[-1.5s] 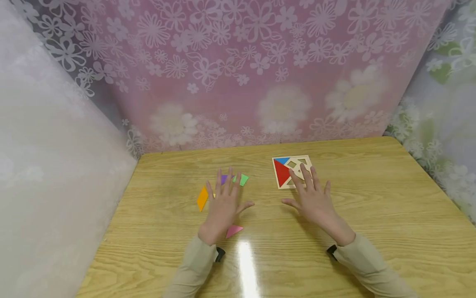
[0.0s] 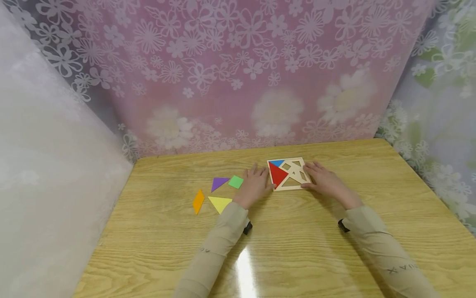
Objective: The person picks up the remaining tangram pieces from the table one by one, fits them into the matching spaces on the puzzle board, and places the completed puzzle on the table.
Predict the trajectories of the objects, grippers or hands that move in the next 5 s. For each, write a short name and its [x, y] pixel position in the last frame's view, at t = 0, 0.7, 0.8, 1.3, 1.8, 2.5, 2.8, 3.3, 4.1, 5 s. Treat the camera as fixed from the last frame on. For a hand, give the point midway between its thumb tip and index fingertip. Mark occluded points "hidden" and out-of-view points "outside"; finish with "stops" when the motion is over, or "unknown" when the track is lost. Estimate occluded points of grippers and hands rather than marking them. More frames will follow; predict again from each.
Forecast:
wooden tangram puzzle board: [289, 174] [288, 174] [287, 174] [286, 177] [283, 180] [280, 183] [279, 185] [277, 187] [273, 191] [269, 196]
right hand: [306, 176] [306, 177] [305, 177] [303, 180] [301, 183] [299, 187] [298, 189] [296, 192] unknown

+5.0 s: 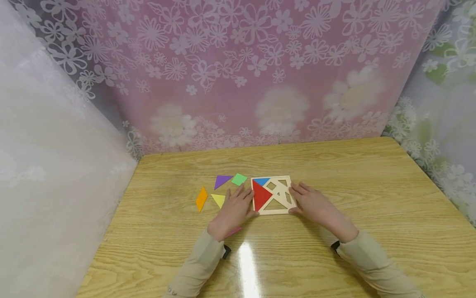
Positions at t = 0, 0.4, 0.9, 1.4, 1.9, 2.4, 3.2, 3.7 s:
wooden tangram puzzle board: [272, 195] [270, 197] [269, 199] [268, 200] stops
left hand: [261, 202] [259, 204] [257, 206] [256, 208] [255, 210] [254, 210] [254, 210] [244, 204]

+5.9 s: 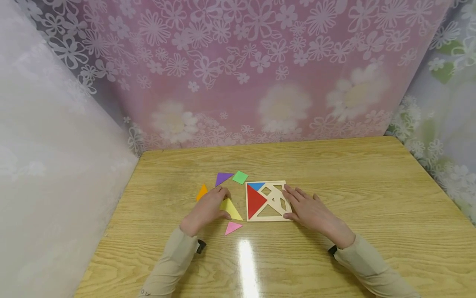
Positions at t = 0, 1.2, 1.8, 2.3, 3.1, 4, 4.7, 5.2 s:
large yellow triangle piece: [231, 209] [250, 193] [269, 200] [269, 207] [269, 213] stops
left hand: [235, 208] [256, 188] [273, 194] [276, 200] [276, 204] [270, 196] [229, 182] [210, 189]

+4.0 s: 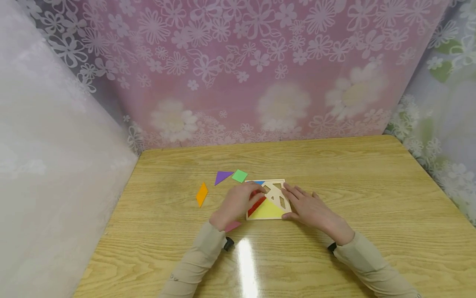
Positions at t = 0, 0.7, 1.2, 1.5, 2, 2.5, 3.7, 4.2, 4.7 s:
orange parallelogram piece: [202, 194] [203, 191] [203, 190] [203, 190] [204, 190] [204, 192] [236, 189] [256, 189] [270, 192]
left hand: [270, 194] [228, 180] [209, 188] [208, 190] [209, 191] [212, 184] [240, 176] [262, 179] [273, 181]

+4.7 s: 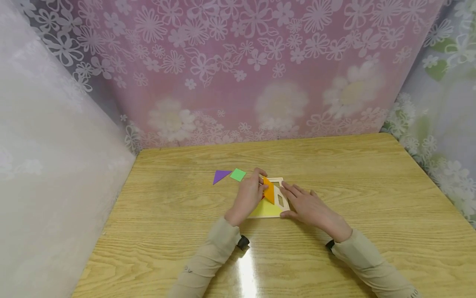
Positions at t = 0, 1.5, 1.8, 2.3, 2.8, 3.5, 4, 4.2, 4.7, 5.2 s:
orange parallelogram piece: [269, 190] [280, 199] stops
left hand: [272, 180] [282, 197] [282, 194] [262, 183] [246, 181] [242, 174] [244, 175] [242, 173] [239, 164] [248, 163]

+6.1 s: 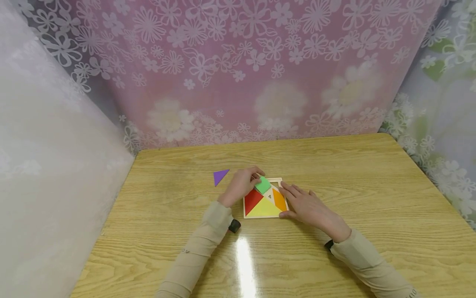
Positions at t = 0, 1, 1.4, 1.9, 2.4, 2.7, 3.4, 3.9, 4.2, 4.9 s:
left hand: [268, 178] [270, 184] [274, 188] [270, 182] [255, 180] [244, 187] [235, 219] [236, 227] [236, 228] [237, 224]

